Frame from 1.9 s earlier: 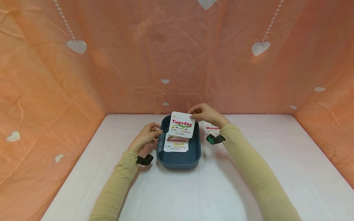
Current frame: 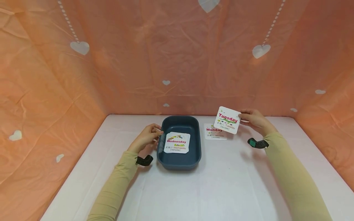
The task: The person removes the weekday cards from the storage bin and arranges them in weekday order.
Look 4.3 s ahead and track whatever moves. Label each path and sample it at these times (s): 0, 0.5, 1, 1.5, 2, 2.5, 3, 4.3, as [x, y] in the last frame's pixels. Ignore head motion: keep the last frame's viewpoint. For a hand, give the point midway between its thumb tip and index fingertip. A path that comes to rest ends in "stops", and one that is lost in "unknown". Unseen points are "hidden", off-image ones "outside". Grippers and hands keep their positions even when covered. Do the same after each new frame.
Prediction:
white Tuesday card: [227, 120] [236, 127] [238, 130] [238, 131] stops
right hand: [236, 113] [243, 119] [243, 122] [243, 124] [242, 125] stops

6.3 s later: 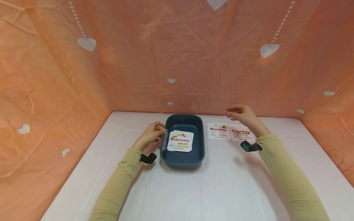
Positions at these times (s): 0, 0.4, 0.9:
right hand: [224, 111] [209, 110] [190, 113]

